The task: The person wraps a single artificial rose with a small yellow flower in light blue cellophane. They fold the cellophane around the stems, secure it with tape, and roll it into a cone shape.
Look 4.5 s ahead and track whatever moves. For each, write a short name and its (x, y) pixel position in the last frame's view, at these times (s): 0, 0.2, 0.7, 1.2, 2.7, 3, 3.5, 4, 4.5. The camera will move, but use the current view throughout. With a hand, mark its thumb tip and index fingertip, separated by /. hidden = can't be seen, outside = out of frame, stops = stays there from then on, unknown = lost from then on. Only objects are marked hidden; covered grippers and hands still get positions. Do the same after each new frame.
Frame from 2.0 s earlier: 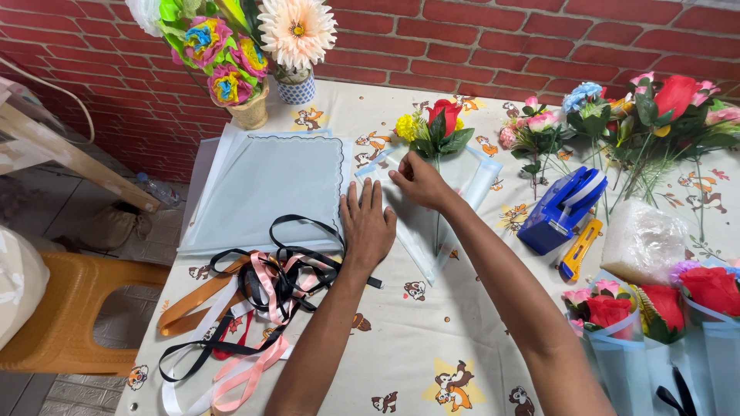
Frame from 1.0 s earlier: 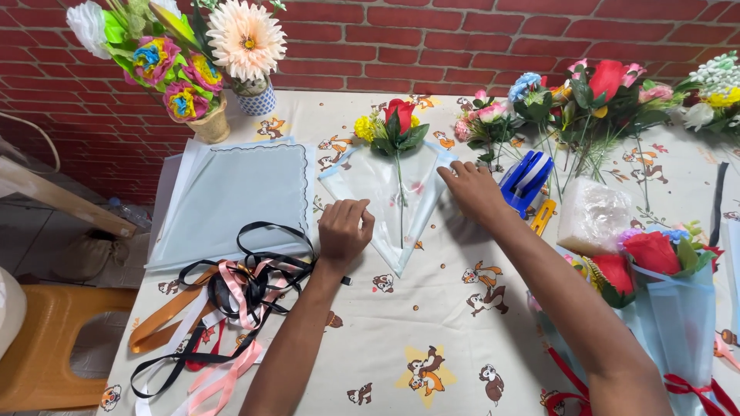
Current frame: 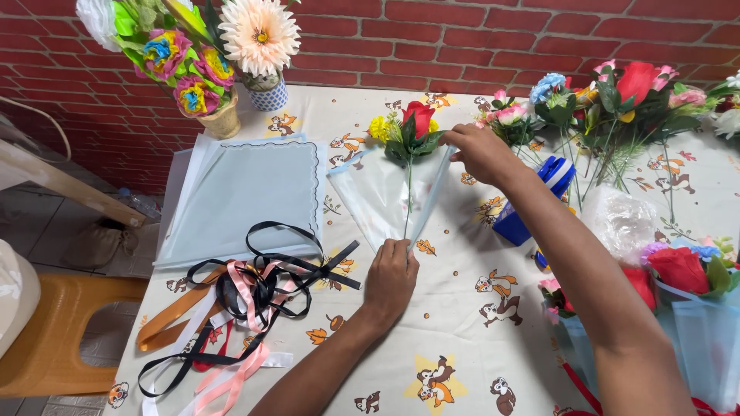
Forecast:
left hand: (410, 251)/(408, 244) (404, 249)/(403, 243) (404, 250)/(403, 244) (410, 268)/(407, 254) (407, 282)/(409, 264) (405, 284)/(408, 265) (414, 286)/(407, 265) (410, 286)/(406, 267) (417, 292)/(414, 274)
right hand: (450, 158)/(445, 146) (455, 153)/(445, 141) (444, 147)/(443, 140) (455, 150)/(448, 148) (433, 134)/(444, 145) (447, 134)/(448, 142) (447, 136)/(456, 143) (457, 126)/(462, 140) (406, 219)/(415, 188)

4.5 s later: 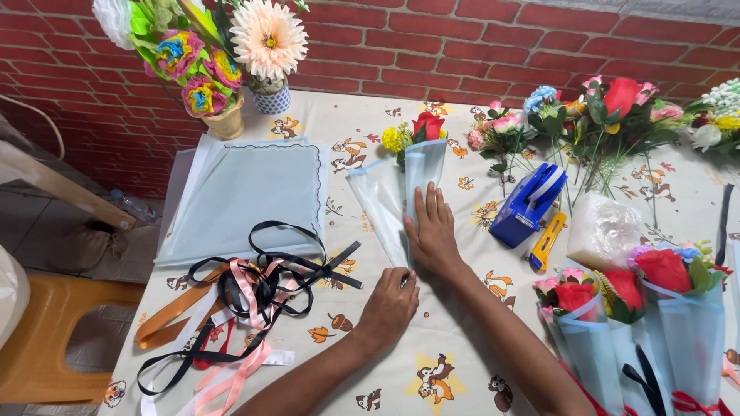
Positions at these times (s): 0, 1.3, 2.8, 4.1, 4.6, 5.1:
light blue cellophane sheet: (402, 196) (406, 197) (408, 196) (421, 194) (420, 193) (427, 189)
red artificial rose with small yellow flower: (419, 132) (423, 131) (425, 132) (429, 133) (429, 132) (434, 129)
left hand: (419, 289)/(415, 271) (418, 288)/(418, 270) (408, 273)/(396, 248) (409, 272)/(396, 242) (406, 269)/(388, 239) (413, 274)/(418, 246)
right hand: (408, 218)/(417, 189) (434, 221)/(434, 218) (413, 248)/(415, 225) (412, 249)/(415, 227) stops

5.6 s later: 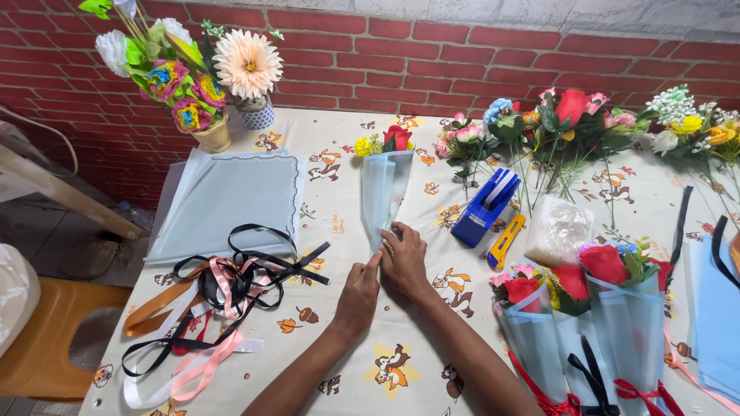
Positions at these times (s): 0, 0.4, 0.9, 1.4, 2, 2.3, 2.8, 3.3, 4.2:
red artificial rose with small yellow flower: (388, 142) (392, 144) (386, 141) (372, 140) (386, 140) (388, 139) (390, 137) (388, 141) (395, 141)
left hand: (373, 278)/(379, 254) (378, 280)/(383, 261) (377, 275)/(369, 263) (372, 274)/(365, 262) (374, 270)/(367, 262) (378, 268)/(369, 263) (374, 272)/(366, 264) (384, 275)/(378, 276) (389, 278)/(392, 273)
right hand: (383, 248)/(381, 234) (380, 245)/(383, 234) (381, 243)/(383, 231) (377, 243)/(379, 229) (381, 240)/(383, 228) (382, 240)/(384, 228) (382, 242)/(384, 228) (390, 243)/(392, 231) (402, 233)/(399, 238)

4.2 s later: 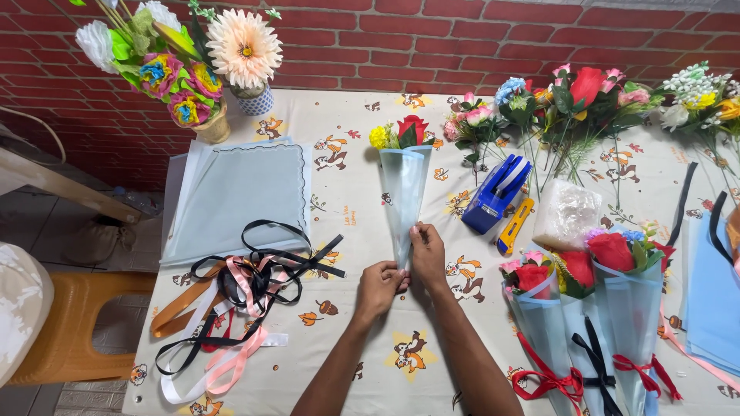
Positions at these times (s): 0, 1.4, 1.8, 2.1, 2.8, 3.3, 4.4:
light blue cellophane sheet: (405, 196) (404, 196) (402, 196) (400, 193) (402, 192) (404, 196) (399, 213)
red artificial rose with small yellow flower: (405, 133) (402, 135) (401, 133) (400, 131) (401, 129) (402, 130) (391, 144)
left hand: (404, 273)/(405, 266) (409, 270)/(411, 271) (412, 274)/(412, 277) (409, 270)/(410, 274) (415, 278)/(413, 286) (404, 205)/(399, 205) (410, 174)/(372, 156)
right hand: (415, 227)/(411, 232) (407, 238)/(418, 226) (400, 247)/(408, 230) (400, 254)/(404, 238) (402, 247)/(400, 239) (402, 253)/(397, 245) (409, 271)/(401, 261)

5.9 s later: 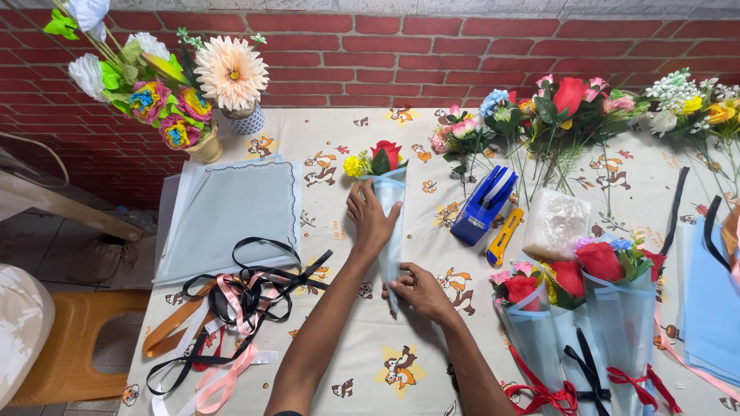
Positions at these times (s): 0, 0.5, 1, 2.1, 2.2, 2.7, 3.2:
light blue cellophane sheet: (391, 229) (384, 224) (384, 221) (382, 217) (382, 217) (389, 217) (389, 218)
left hand: (398, 205)/(371, 181) (399, 250)/(365, 232) (404, 251)/(387, 238) (404, 245)/(392, 241) (405, 244)/(393, 241) (407, 261)/(404, 257) (400, 281)/(408, 284)
right hand: (387, 285)/(388, 268) (391, 288)/(388, 267) (387, 298)/(394, 279) (400, 199)/(403, 205) (401, 201)/(404, 205) (409, 202)/(411, 204) (407, 200)/(405, 204)

